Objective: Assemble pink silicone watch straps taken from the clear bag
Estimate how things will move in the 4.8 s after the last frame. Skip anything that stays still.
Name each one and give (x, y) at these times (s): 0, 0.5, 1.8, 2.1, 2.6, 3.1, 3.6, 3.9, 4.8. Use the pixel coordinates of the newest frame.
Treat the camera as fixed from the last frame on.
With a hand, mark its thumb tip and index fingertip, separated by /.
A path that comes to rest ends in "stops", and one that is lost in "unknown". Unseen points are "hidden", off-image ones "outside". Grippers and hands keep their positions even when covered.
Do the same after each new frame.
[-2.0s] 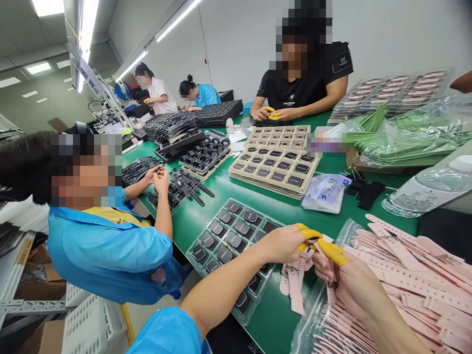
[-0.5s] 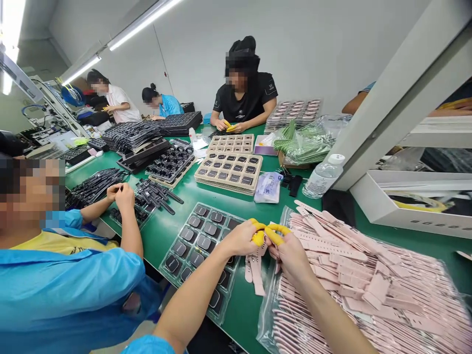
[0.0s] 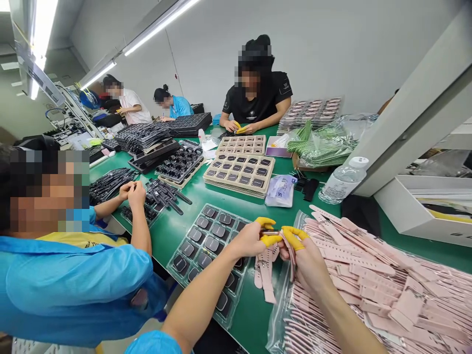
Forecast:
smartwatch with pink strap: (280, 239) (244, 214) (275, 235) (274, 235) (274, 240) (265, 225) (246, 223) stops
left hand: (278, 238)/(277, 226) (245, 204)/(238, 207) (269, 234)/(283, 229) (271, 235)/(284, 229) (270, 242)/(281, 236) (265, 226)/(271, 216) (226, 217)/(236, 218) (230, 215)/(235, 213) (228, 217)/(225, 214)
right hand: (281, 230)/(282, 231) (265, 236)/(271, 252) (277, 233)/(281, 240) (281, 233)/(284, 241) (276, 240)/(281, 243) (273, 232)/(275, 238) (268, 241)/(265, 240) (269, 239)/(268, 242) (291, 232)/(290, 231)

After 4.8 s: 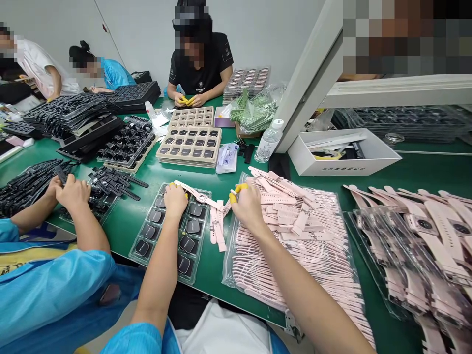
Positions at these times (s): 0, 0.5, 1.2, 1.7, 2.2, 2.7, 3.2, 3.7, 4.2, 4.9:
smartwatch with pink strap: hidden (206, 187) (213, 191) (217, 195) (216, 193) (217, 195) (216, 194) (219, 194) stops
left hand: (184, 194)/(181, 192) (208, 190)/(209, 186) (213, 195)/(221, 188) (212, 200)/(225, 191) (213, 198)/(222, 190) (210, 202)/(224, 191) (211, 199)/(222, 190) (215, 199)/(224, 190) (217, 198)/(224, 193) (217, 202)/(221, 203)
right hand: (233, 194)/(233, 193) (227, 189)/(226, 198) (221, 195)/(223, 200) (218, 197)/(221, 202) (221, 195)/(222, 200) (220, 195)/(221, 201) (220, 195)/(223, 201) (222, 193)/(224, 198) (223, 192)/(227, 193) (220, 193)/(225, 194)

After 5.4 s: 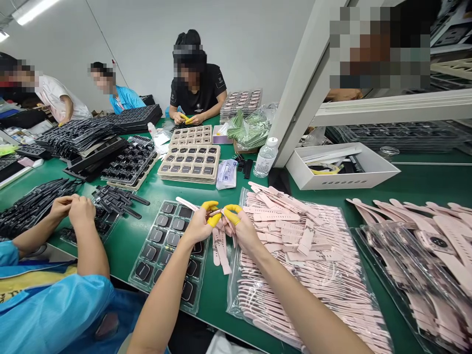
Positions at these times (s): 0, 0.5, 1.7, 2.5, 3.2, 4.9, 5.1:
smartwatch with pink strap: (217, 212) (195, 205) (219, 214) (218, 214) (218, 214) (216, 214) (208, 208)
left hand: (218, 215)/(220, 206) (193, 196)/(189, 198) (217, 216)/(225, 208) (215, 219)/(226, 210) (215, 219)/(226, 209) (216, 218)/(224, 210) (211, 212)/(213, 199)
right hand: (225, 209)/(226, 211) (212, 219)/(216, 229) (221, 214)/(224, 220) (219, 215)/(222, 221) (221, 215)/(225, 221) (221, 213)/(221, 219) (219, 214)/(219, 218)

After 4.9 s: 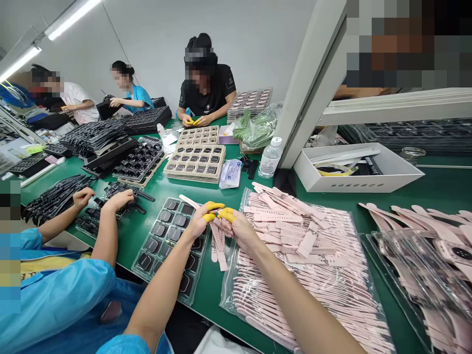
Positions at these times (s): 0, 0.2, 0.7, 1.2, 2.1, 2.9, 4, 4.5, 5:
smartwatch with pink strap: (216, 211) (209, 206) (181, 203) (184, 213) (187, 206) stops
left hand: (215, 215)/(224, 208) (211, 209)/(213, 196) (167, 199)/(172, 200) (180, 203)/(175, 202) (180, 202)/(179, 198) (171, 205)/(173, 206) (208, 205)/(209, 202) (214, 208)/(214, 206) (220, 207)/(218, 205)
right hand: (218, 210)/(220, 216) (217, 211)/(218, 216) (213, 232)/(217, 215) (215, 251)/(220, 218) (215, 250)/(221, 220) (216, 248)/(225, 222) (219, 239)/(229, 226) (224, 232)/(227, 226) (237, 198)/(234, 206)

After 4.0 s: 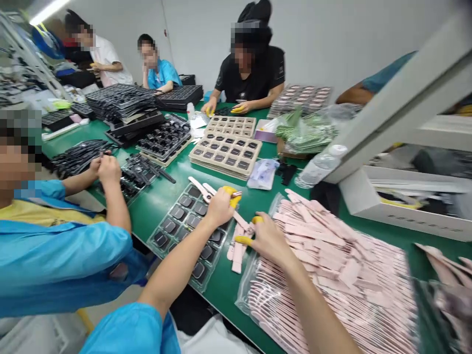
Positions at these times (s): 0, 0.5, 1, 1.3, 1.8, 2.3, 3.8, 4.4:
smartwatch with pink strap: (236, 195) (238, 199) (243, 200) (249, 203) (253, 206) (253, 205) (256, 216) (237, 194)
pink silicone watch strap: hidden hidden (277, 231) (269, 229) (266, 229) (264, 223) (264, 233) (247, 213)
left hand: (233, 199)/(235, 196) (240, 203)/(239, 201) (249, 204)/(247, 201) (248, 207)/(257, 200) (245, 208)/(260, 203) (243, 209)/(256, 203) (248, 223)/(250, 220) (243, 194)/(238, 194)
right hand: (237, 236)/(249, 225) (247, 230)/(251, 225) (284, 201)/(271, 208) (263, 205)/(259, 214) (259, 206)/(257, 213) (261, 203)/(262, 207) (249, 211)/(253, 210) (247, 209)/(246, 222)

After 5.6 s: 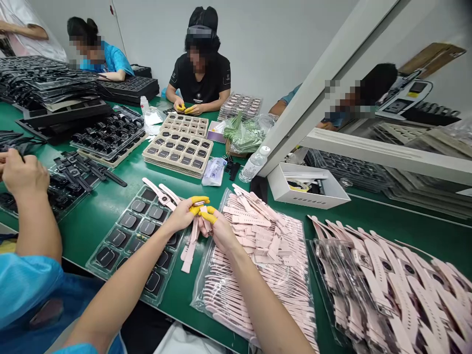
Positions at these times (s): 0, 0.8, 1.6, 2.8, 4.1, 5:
smartwatch with pink strap: (201, 206) (200, 212) (203, 210) (203, 214) (191, 196) (142, 195)
left hand: (203, 208)/(208, 202) (197, 215)/(211, 207) (198, 215)/(211, 206) (202, 220)/(208, 214) (195, 201)/(194, 190) (136, 194)/(138, 196)
right hand: (201, 211)/(202, 214) (201, 214)/(206, 223) (204, 211)/(208, 219) (203, 213)/(210, 220) (206, 215)/(204, 221) (189, 249)/(185, 246)

